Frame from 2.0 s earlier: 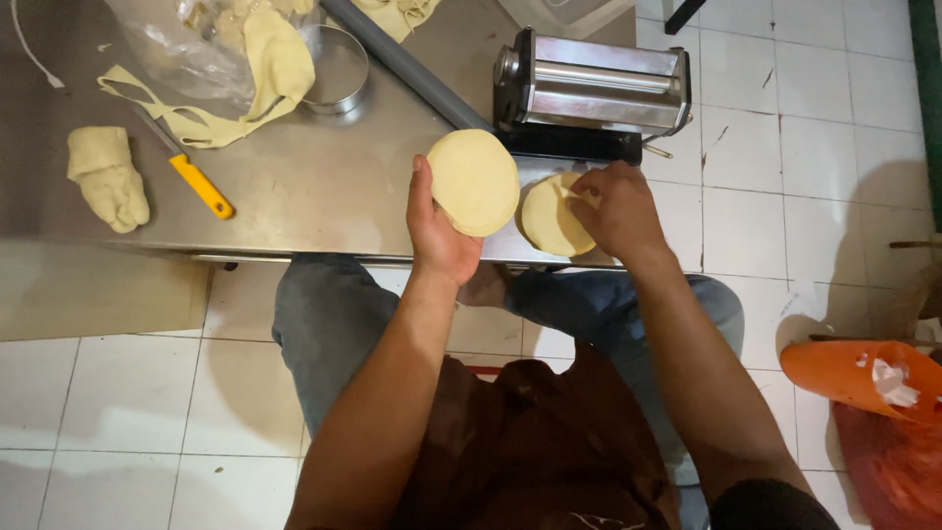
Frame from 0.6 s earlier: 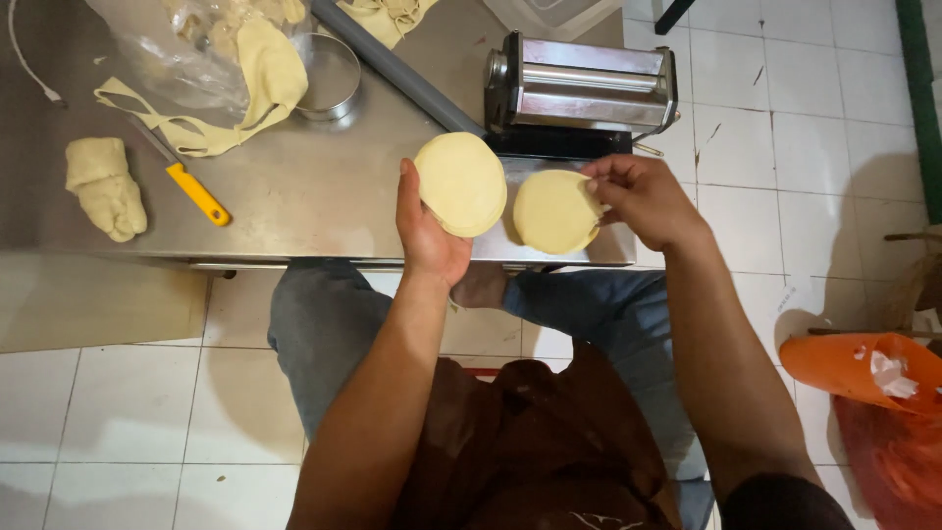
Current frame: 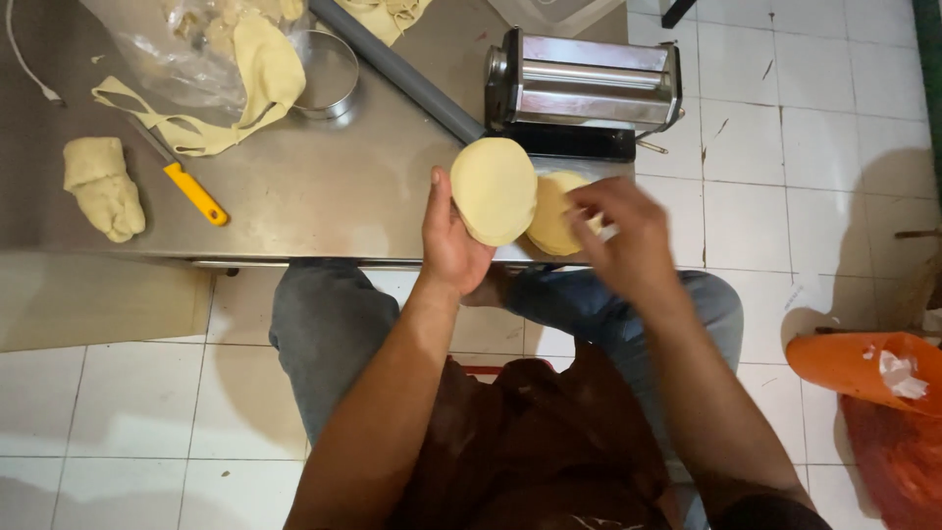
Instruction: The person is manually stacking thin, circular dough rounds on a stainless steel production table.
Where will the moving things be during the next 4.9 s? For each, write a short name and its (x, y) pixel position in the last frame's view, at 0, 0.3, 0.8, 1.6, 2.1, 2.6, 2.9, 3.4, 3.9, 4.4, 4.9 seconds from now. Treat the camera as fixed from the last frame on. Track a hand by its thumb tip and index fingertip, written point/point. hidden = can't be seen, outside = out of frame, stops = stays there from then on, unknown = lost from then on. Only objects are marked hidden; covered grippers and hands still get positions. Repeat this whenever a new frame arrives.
stack of dough rounds: (493, 190) (502, 184) (494, 180) (497, 195) (511, 195) (507, 203) (515, 207) (487, 191) (476, 188) stops
thin dough round: hidden hidden (496, 190) (516, 194) (533, 199) (562, 198) (570, 211) (671, 171) (571, 211) stops
left hand: (429, 171)/(485, 152) (440, 191)/(508, 173) (458, 191)/(498, 150) (500, 188)/(515, 169) (515, 202)/(515, 162) (488, 188)/(515, 168) (491, 187)/(523, 171) (452, 177)/(479, 164) (438, 175)/(462, 161) (419, 169)/(457, 153) (410, 169)/(455, 152)
right hand: (571, 216)/(568, 195) (491, 235)/(508, 211) (507, 202)/(504, 210) (541, 190)/(539, 193) (532, 203)/(542, 198) (577, 199)/(576, 188) (594, 216)/(585, 202) (693, 189)/(732, 138) (548, 280)/(540, 260) (598, 201)/(604, 186) (586, 191)/(588, 184)

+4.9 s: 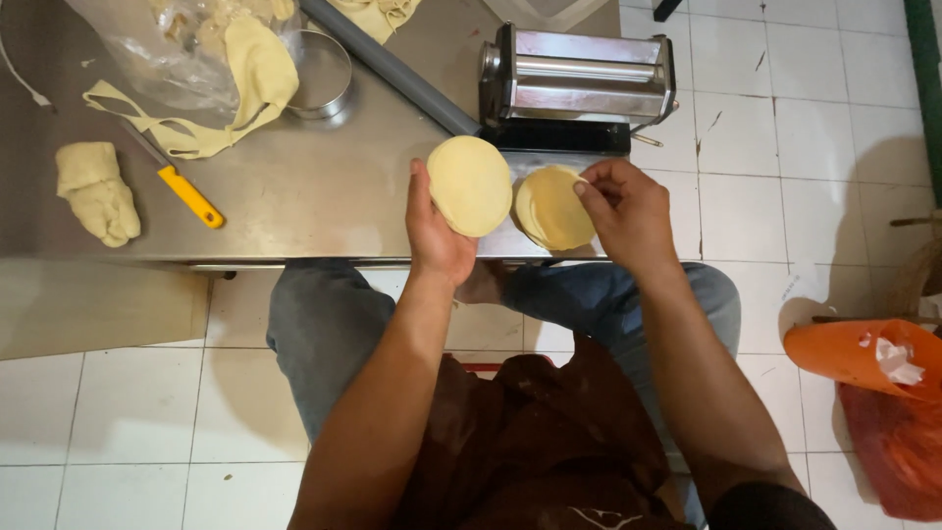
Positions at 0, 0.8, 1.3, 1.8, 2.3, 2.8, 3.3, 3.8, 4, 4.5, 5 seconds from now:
stack of dough rounds: (469, 185) (499, 186) (500, 184) (500, 185) (501, 189) (499, 203) (500, 204) (522, 213) (526, 221) (504, 197) (476, 185)
thin dough round: hidden hidden hidden hidden hidden (515, 199) (544, 183) (576, 208) (573, 216) (677, 143) (567, 200)
left hand: (406, 167)/(451, 149) (428, 179)/(498, 149) (434, 177)/(507, 160) (432, 177)/(509, 164) (443, 180)/(510, 169) (448, 178)/(512, 163) (454, 177)/(512, 160) (470, 187)/(534, 176) (477, 190)/(542, 182) (446, 175)/(515, 164) (400, 172)/(466, 148)
right hand: (582, 185)/(585, 178) (540, 236)/(553, 213) (493, 234)/(499, 217) (497, 240)/(493, 242) (496, 238)/(505, 210) (541, 189)/(542, 178) (559, 179)/(569, 168) (608, 192)/(575, 177) (596, 219)/(585, 204) (696, 155)/(706, 108) (526, 296)/(522, 277)

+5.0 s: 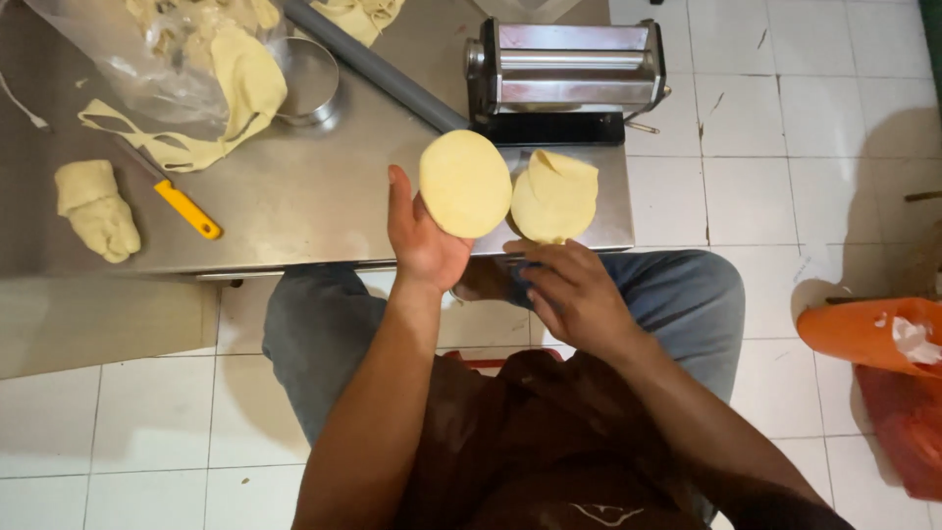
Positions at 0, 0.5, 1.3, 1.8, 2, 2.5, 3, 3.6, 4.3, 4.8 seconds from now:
stack of dough rounds: (465, 183) (461, 182) (455, 174) (456, 179) (475, 178) (481, 179) (482, 175) (487, 189) (500, 203) (486, 189)
thin dough round: (558, 193) (548, 194) (564, 204) (523, 196) stops
left hand: (388, 174)/(454, 146) (383, 173)/(448, 144) (368, 176)/(438, 141) (375, 177)/(441, 141) (395, 176)/(470, 138) (400, 181)/(481, 148) (416, 188)/(486, 152) (428, 185)/(495, 152) (439, 187)/(510, 169) (394, 185)/(482, 153)
right hand: (521, 291)/(516, 273) (541, 176)/(555, 143) (586, 183)/(574, 176) (604, 145)/(601, 138) (539, 207)/(533, 194) (476, 235)/(480, 222) (473, 229)/(482, 216) (501, 194)/(503, 174) (520, 164)/(520, 153) (551, 172)/(551, 165)

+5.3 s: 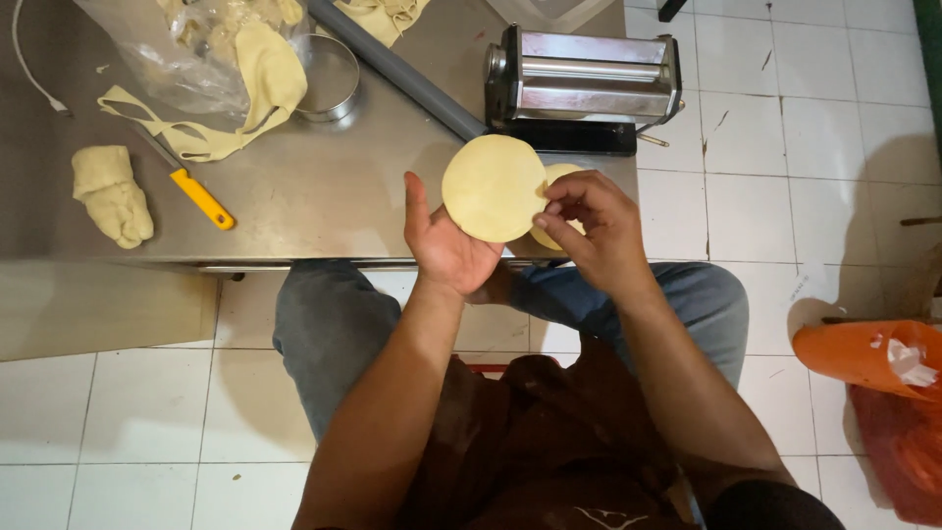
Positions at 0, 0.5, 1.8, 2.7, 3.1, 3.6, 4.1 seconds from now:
stack of dough rounds: (493, 187) (503, 199) (518, 209) (523, 215) stops
left hand: (405, 181)/(489, 153) (438, 170)/(509, 165) (458, 172)/(532, 172) (474, 178)/(542, 181) stops
right hand: (538, 217)/(551, 194) (539, 223)/(540, 223) (539, 251)/(539, 243) (550, 225)/(548, 219) (519, 250)/(521, 238) (558, 224)/(555, 215) (515, 245)/(516, 228)

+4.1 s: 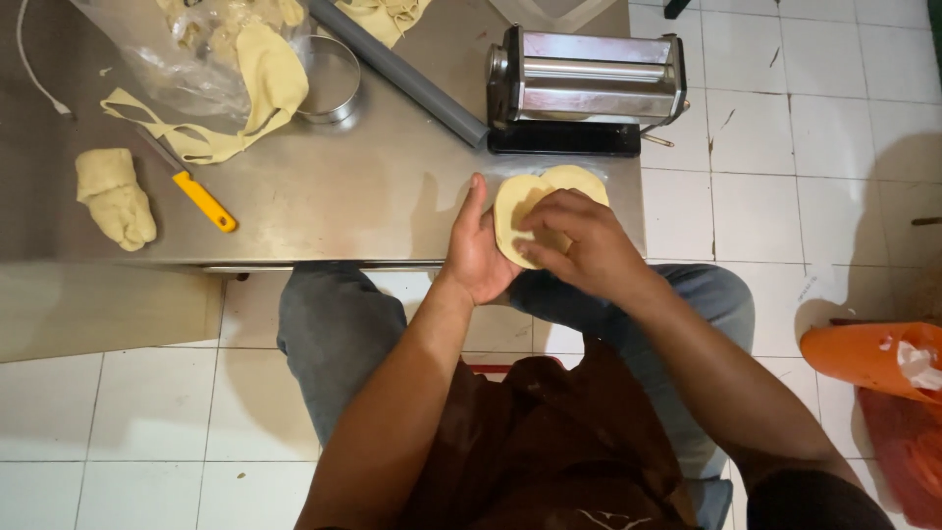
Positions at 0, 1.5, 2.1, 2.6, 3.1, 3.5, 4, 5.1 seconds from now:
stack of dough rounds: (521, 218) (530, 234) (530, 224) (521, 213) (494, 198) (499, 198) (496, 195) (513, 193)
thin dough round: (525, 219) (548, 220) (587, 204) (661, 195) (579, 201) (578, 204) (578, 202) (562, 205)
left hand: (472, 177)/(541, 181) (501, 187)/(554, 186) (490, 178)/(546, 178) (466, 172)/(531, 173) (424, 168)/(488, 156) (422, 167)/(493, 154) (423, 167)/(491, 153) (426, 185)/(506, 145)
right hand: (516, 247)/(517, 229) (546, 230)/(555, 198) (616, 177)/(594, 181) (681, 204)/(686, 169) (570, 257)/(556, 220) (619, 215)/(619, 195) (606, 183)/(608, 177) (528, 247)/(539, 225)

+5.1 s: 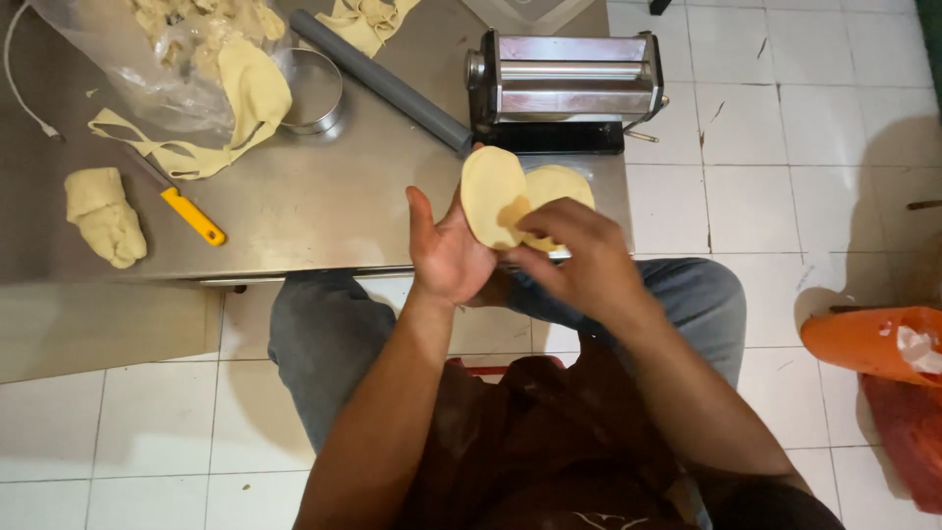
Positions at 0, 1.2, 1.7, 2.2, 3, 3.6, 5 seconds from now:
stack of dough rounds: (493, 196) (496, 213) (499, 223) (501, 230) (503, 233) (498, 234) (503, 222)
left hand: (405, 192)/(484, 149) (474, 191)/(503, 175) (484, 192)/(516, 199) (499, 191)/(519, 198) (495, 195)/(518, 194) (499, 189)/(520, 195) (488, 193)/(510, 194)
right hand: (508, 249)/(518, 227) (512, 196)/(499, 171) (520, 197)/(513, 191) (518, 203)/(517, 199) (520, 209)/(521, 211) (509, 210)/(503, 206) (506, 221)/(503, 228)

